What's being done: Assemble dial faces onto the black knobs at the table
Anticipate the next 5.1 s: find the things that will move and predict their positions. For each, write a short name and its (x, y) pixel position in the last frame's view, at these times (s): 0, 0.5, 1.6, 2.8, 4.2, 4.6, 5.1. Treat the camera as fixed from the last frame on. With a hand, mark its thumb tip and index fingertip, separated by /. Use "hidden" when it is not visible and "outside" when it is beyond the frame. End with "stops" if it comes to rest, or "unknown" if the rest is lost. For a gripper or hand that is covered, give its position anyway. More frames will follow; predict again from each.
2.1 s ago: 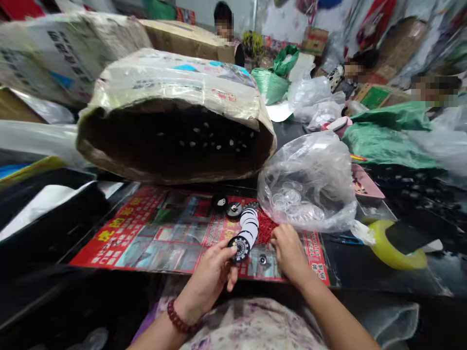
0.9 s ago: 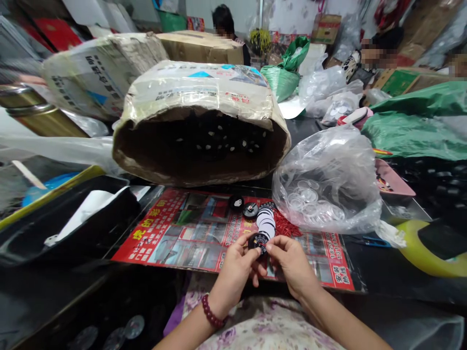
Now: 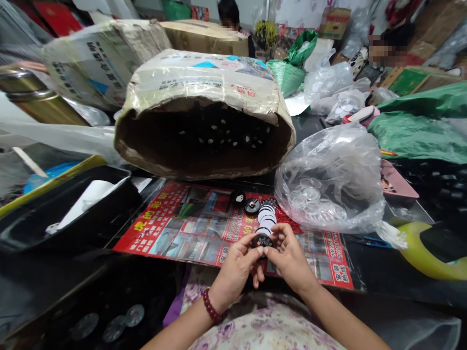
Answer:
black round knob: (238, 198) (238, 198) (238, 198) (238, 198) (262, 237) (262, 244) (260, 252)
black dial face with white back: (271, 231) (271, 231) (271, 231) (261, 238) (270, 247) (265, 248) (258, 242)
left hand: (266, 247)/(266, 236) (261, 234)/(267, 235) (265, 238)/(263, 231) (221, 216)/(219, 209) (263, 241)/(265, 235) (269, 248)/(267, 233) (265, 256)/(266, 240)
right hand: (265, 247)/(272, 232) (267, 236)/(270, 233) (313, 212)/(306, 212) (268, 238)/(266, 233) (272, 235)/(275, 237) (269, 239)/(270, 245) (266, 247)/(265, 256)

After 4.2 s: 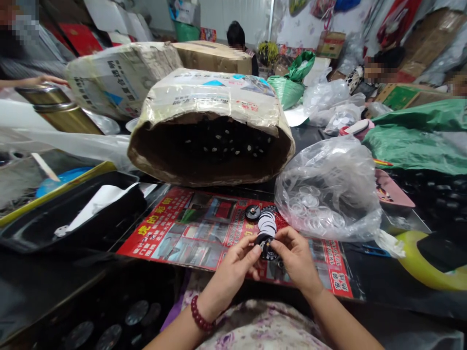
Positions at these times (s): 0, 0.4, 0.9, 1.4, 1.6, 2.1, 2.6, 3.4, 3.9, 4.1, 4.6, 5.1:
black round knob: (263, 242) (262, 250) (260, 257) (249, 243) (251, 247) (252, 243) (255, 243) (258, 247) (258, 247) (257, 249) (259, 244) (262, 247)
black dial face with white back: (270, 250) (264, 250) (257, 246) (250, 242) (251, 245) (252, 243) (255, 243) (258, 246) (258, 246) (256, 248) (259, 248) (262, 247)
left hand: (264, 246)/(265, 240) (269, 253)/(267, 239) (265, 261)/(266, 245) (259, 243)/(253, 236) (262, 248)/(256, 241) (252, 244)/(257, 242) (258, 245)/(257, 235) (263, 252)/(262, 238) (262, 252)/(262, 239) (261, 251)/(263, 241) (263, 249)/(263, 241) (259, 242)/(263, 242)
right hand: (272, 240)/(275, 243) (270, 244)/(270, 250) (266, 252)/(265, 261) (292, 249)/(287, 253) (290, 251)/(285, 257) (284, 252)/(282, 260) (269, 251)/(268, 257) (266, 251)/(260, 256) (262, 252)/(267, 235) (260, 252)/(267, 237) (265, 249)/(260, 255) (285, 219)/(278, 220)

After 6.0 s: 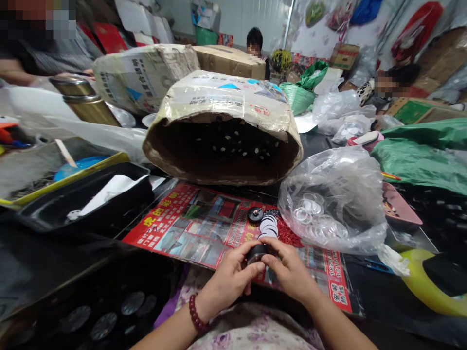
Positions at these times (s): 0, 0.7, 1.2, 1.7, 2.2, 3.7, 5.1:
black round knob: (255, 215) (255, 215) (255, 215) (255, 215) (254, 213) (255, 252) (251, 248)
black dial face with white back: (268, 236) (268, 236) (268, 236) (268, 236) (276, 253) (267, 255) (253, 247)
left hand: (266, 261)/(266, 245) (264, 265)/(268, 250) (258, 245)/(262, 242) unknown
right hand: (262, 255)/(256, 242) (263, 258)/(255, 246) (262, 261)/(263, 235) (273, 248)/(272, 242) (284, 255)/(273, 247) (272, 249)/(271, 247) (291, 252)/(286, 254)

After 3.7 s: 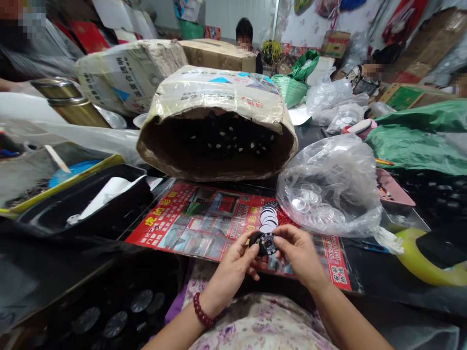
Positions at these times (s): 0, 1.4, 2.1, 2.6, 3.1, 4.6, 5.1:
black round knob: (258, 242) (254, 238) (250, 231) (254, 236) (262, 239) (260, 244) hidden
black dial face with white back: (269, 243) (257, 236) (252, 229) (255, 234) (263, 237) hidden hidden
left hand: (263, 244)/(260, 231) (256, 237)/(257, 232) (252, 232)/(257, 230) (255, 234)/(259, 237) (268, 244)/(266, 232) (269, 249)/(264, 234) unknown
right hand: (273, 237)/(272, 236) (292, 240)/(287, 243) (281, 236)/(281, 238) (268, 247)/(270, 250) (270, 244)/(266, 248) (269, 247)/(268, 251) unknown

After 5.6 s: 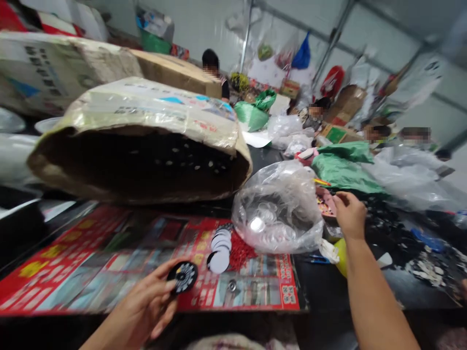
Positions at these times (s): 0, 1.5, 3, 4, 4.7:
black round knob: hidden (193, 267) (207, 273) (211, 272) (212, 287)
black dial face with white back: hidden (193, 267) (207, 271) hidden (212, 287)
right hand: (330, 197)/(330, 197) (207, 281)/(214, 286) (212, 277)/(217, 263) (216, 277)/(209, 283) (271, 231)/(269, 227)

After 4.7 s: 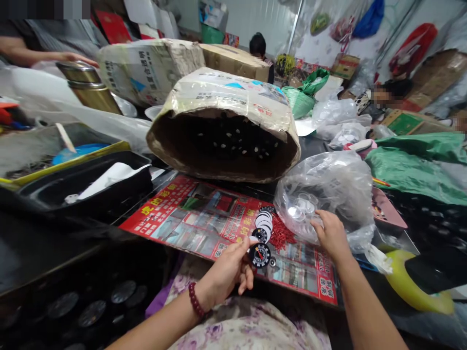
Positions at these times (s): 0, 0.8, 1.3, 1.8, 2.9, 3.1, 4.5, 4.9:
black round knob: (259, 255) (257, 247) hidden hidden (254, 240) (251, 239) (258, 244) (261, 249)
black dial face with white back: (259, 255) hidden hidden hidden (254, 240) (251, 239) (259, 243) (258, 245)
left hand: (250, 235)/(262, 242) (265, 256)/(264, 235) unknown
right hand: (314, 221)/(311, 216) (266, 252)/(265, 258) unknown

